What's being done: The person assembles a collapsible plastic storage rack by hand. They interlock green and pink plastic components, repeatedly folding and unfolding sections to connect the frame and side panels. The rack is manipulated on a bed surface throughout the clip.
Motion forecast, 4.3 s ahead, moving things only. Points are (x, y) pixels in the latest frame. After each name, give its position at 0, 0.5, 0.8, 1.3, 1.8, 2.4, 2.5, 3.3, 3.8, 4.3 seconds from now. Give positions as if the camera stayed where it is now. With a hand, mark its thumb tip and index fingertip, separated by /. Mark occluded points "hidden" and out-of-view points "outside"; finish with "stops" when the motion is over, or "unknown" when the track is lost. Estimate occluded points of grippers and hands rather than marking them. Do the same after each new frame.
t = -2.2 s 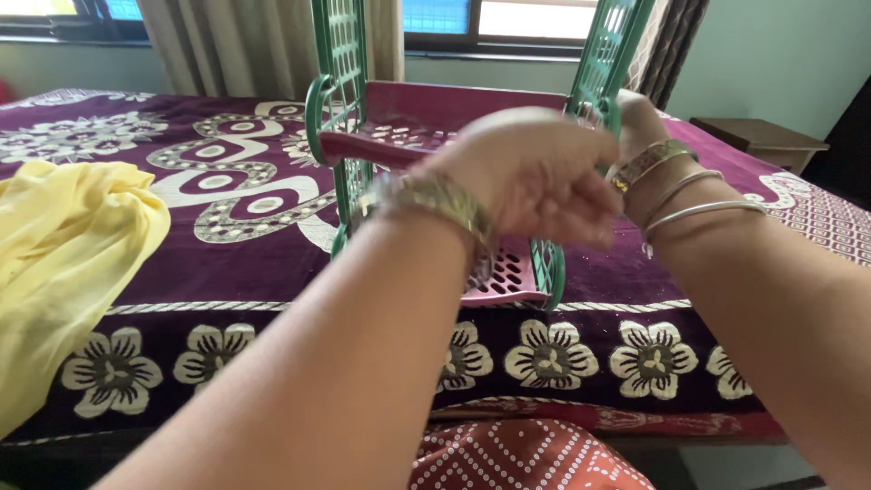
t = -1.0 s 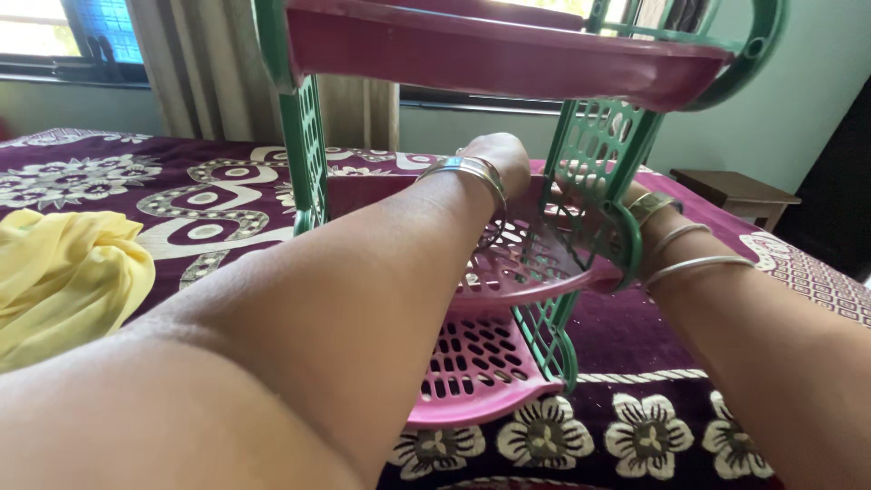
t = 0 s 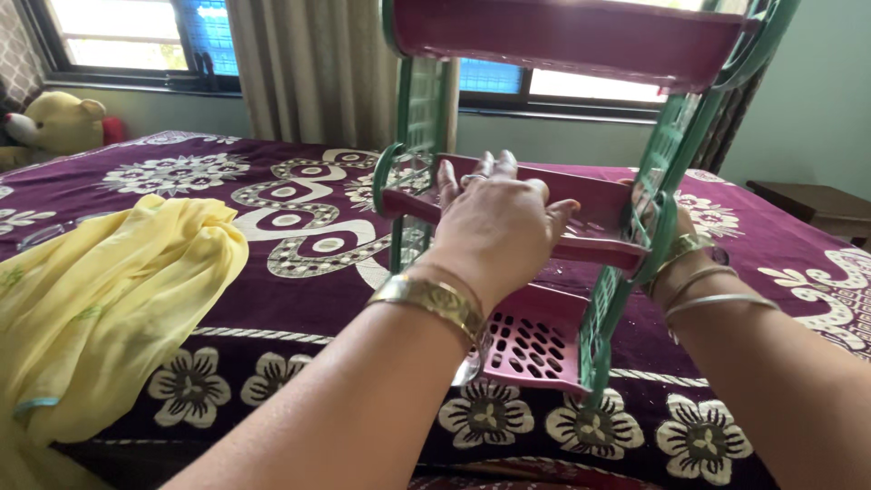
green and pink plastic storage rack: (533, 204) (521, 198) (532, 198) (559, 175) (575, 193) (590, 219) (588, 218) (596, 216) (600, 217) (603, 224)
left hand: (571, 205)/(535, 212) (614, 247)/(556, 221) (570, 228)/(517, 173) (510, 143)/(478, 124) (548, 167)/(487, 124) (427, 104)/(446, 128) (431, 105)/(446, 133) (439, 109)/(448, 123) (440, 174)/(441, 168) (435, 171)/(451, 207)
right hand: (644, 190)/(623, 195) (688, 137)/(635, 162) (668, 156)/(638, 177) (658, 148)/(642, 159) (574, 223)/(562, 206) (497, 221)/(509, 222) (496, 218)/(506, 220) (499, 214)/(510, 213) (500, 218)/(503, 212) (559, 238)/(575, 242)

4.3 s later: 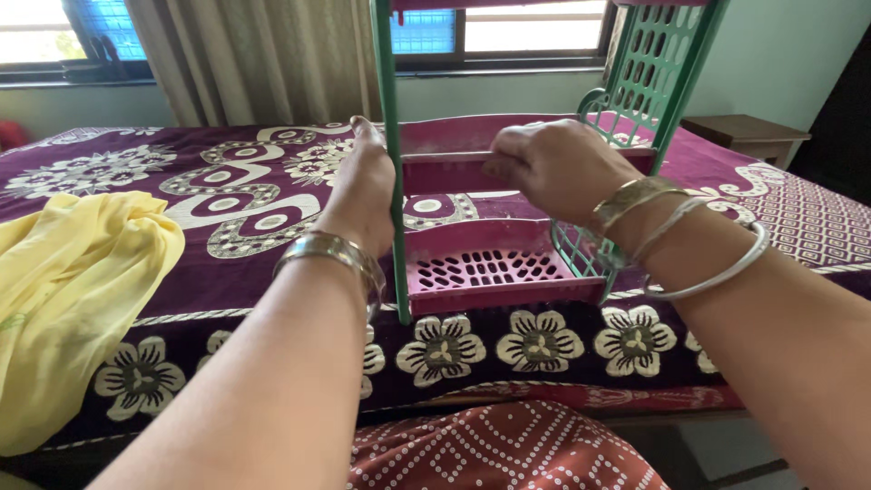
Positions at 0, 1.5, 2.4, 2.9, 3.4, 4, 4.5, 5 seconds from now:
green and pink plastic storage rack: (524, 152) (514, 161) (516, 151) (485, 142) (453, 141) (450, 168) (502, 234) (506, 246)
left hand: (356, 119)/(383, 160) (530, 178)/(525, 176) (519, 162)/(527, 132) (522, 170)/(489, 116) (391, 125)/(376, 86) (321, 130)/(339, 139) (297, 111)/(389, 167) (304, 129)/(369, 157)
right hand: (484, 169)/(501, 174) (691, 112)/(618, 143) (696, 93)/(623, 141) (551, 133)/(553, 123) (585, 160)/(548, 110) (424, 144)/(428, 139) (387, 199)/(424, 198) (396, 202)/(424, 206)

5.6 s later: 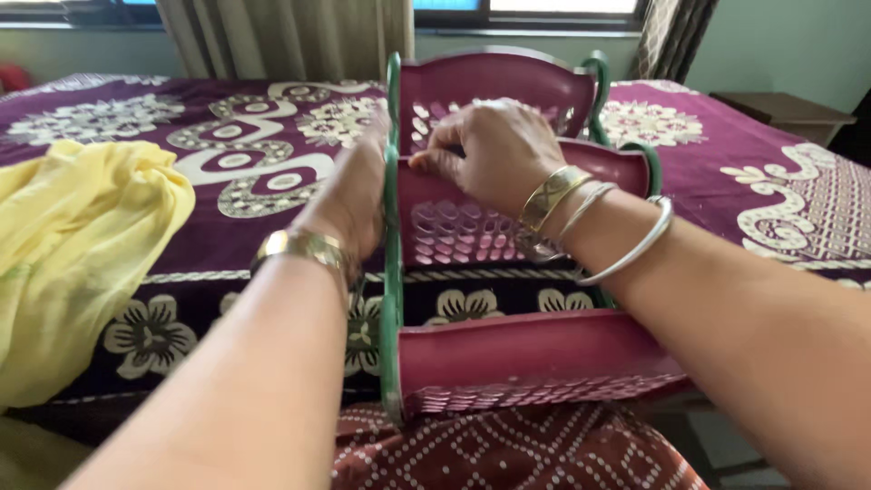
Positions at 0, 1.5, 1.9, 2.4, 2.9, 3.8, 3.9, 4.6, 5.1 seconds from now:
left hand: (384, 99)/(399, 136) (419, 161)/(405, 142) (580, 167)/(556, 172) (599, 165)/(574, 168) (595, 165)/(574, 171) (596, 162)/(575, 168) (595, 160)/(575, 167) (595, 165)/(572, 171) (604, 209)/(569, 172)
right hand: (410, 167)/(435, 160) (581, 111)/(585, 94) (614, 235)/(637, 233) (613, 249)/(633, 262) (612, 249)/(634, 266) (625, 203)/(657, 230) (622, 200)/(655, 227) (631, 174)/(635, 200) (620, 181)/(637, 210)

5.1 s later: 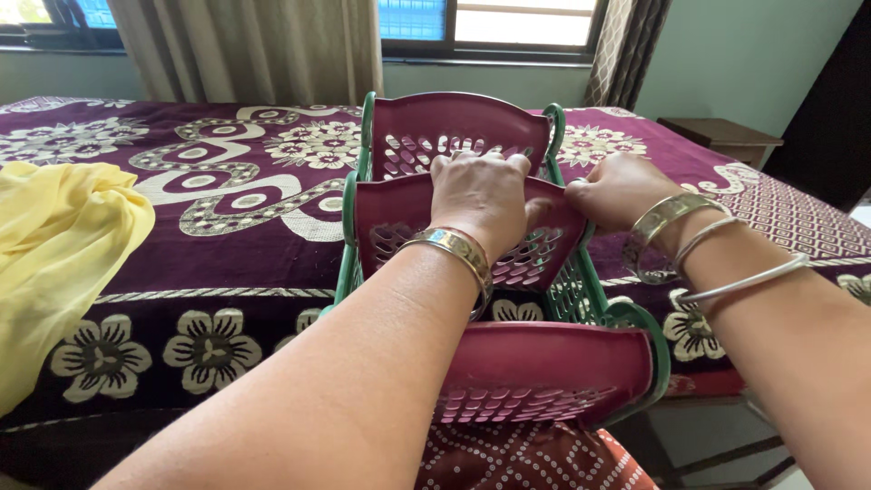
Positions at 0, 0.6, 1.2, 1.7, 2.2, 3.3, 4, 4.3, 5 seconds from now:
green and pink plastic storage rack: (470, 253) (469, 254) (467, 259) (476, 256) (471, 252) (433, 198) (561, 121) (536, 123) (507, 166)
left hand: (549, 215)/(518, 181) (544, 218)/(517, 183) (550, 215)/(517, 189) (524, 214)/(528, 163) (464, 200)/(461, 197) (425, 87)/(428, 81) (483, 45)/(459, 76) (436, 72)/(433, 61) (371, 147)/(354, 98)
right hand: (568, 189)/(585, 216) (561, 193)/(594, 218) (558, 194)/(593, 218) (579, 243)/(574, 220) (582, 235)/(571, 261) (552, 63)/(564, 21) (469, 100)/(497, 67) (424, 140)/(456, 71) (396, 127)/(415, 100)

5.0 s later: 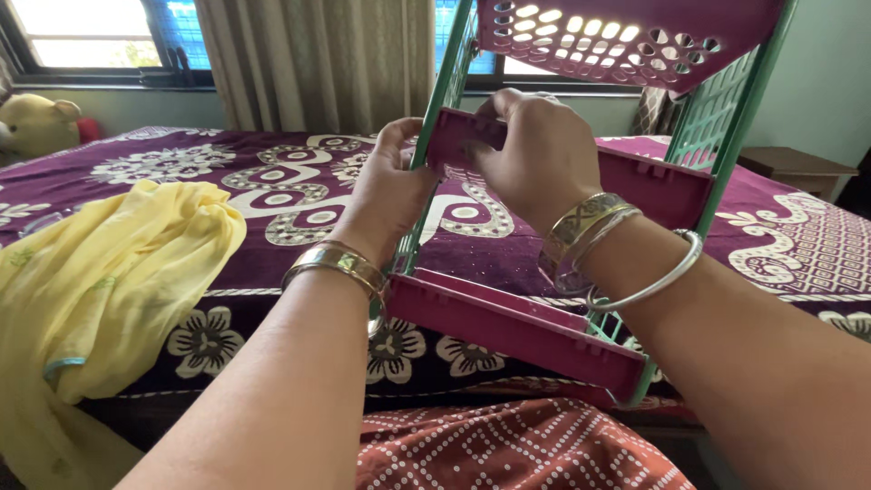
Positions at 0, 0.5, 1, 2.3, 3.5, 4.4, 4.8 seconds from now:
green and pink plastic storage rack: (565, 184) (572, 187) (567, 192) (583, 193) (535, 193) (467, 192) (449, 226)
left hand: (447, 167)/(433, 126) (431, 168)/(426, 157) (433, 169)/(422, 163) (449, 203)/(455, 215) (416, 141)/(436, 157) (551, 185)/(588, 142) (552, 258)/(557, 222)
right hand: (470, 151)/(486, 128) (464, 166)/(491, 142) (461, 165)/(473, 145) (506, 201)/(502, 185) (634, 99)/(612, 79) (629, 147)/(618, 147) (595, 219)/(582, 228)

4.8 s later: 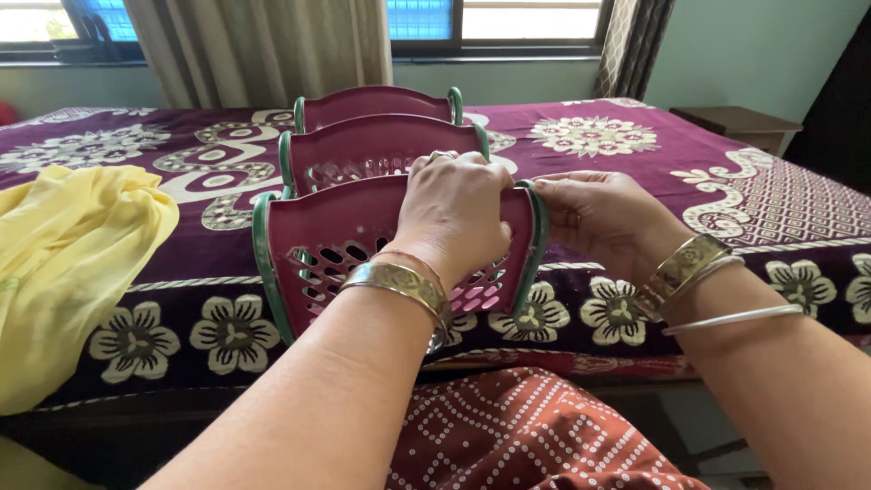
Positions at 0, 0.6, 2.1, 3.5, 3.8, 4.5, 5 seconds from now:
green and pink plastic storage rack: (392, 197) (405, 180) (443, 178) (477, 154) stops
left hand: (498, 225)/(503, 188) (509, 192)/(518, 175) (401, 135)/(287, 115) (492, 187)/(472, 177) (501, 195)/(475, 175) stops
right hand: (541, 183)/(530, 193) (539, 183)/(551, 182) (548, 178)/(570, 190) (498, 172)/(491, 168) (497, 182)/(490, 176) (495, 187)/(490, 175) (488, 182)/(480, 166)

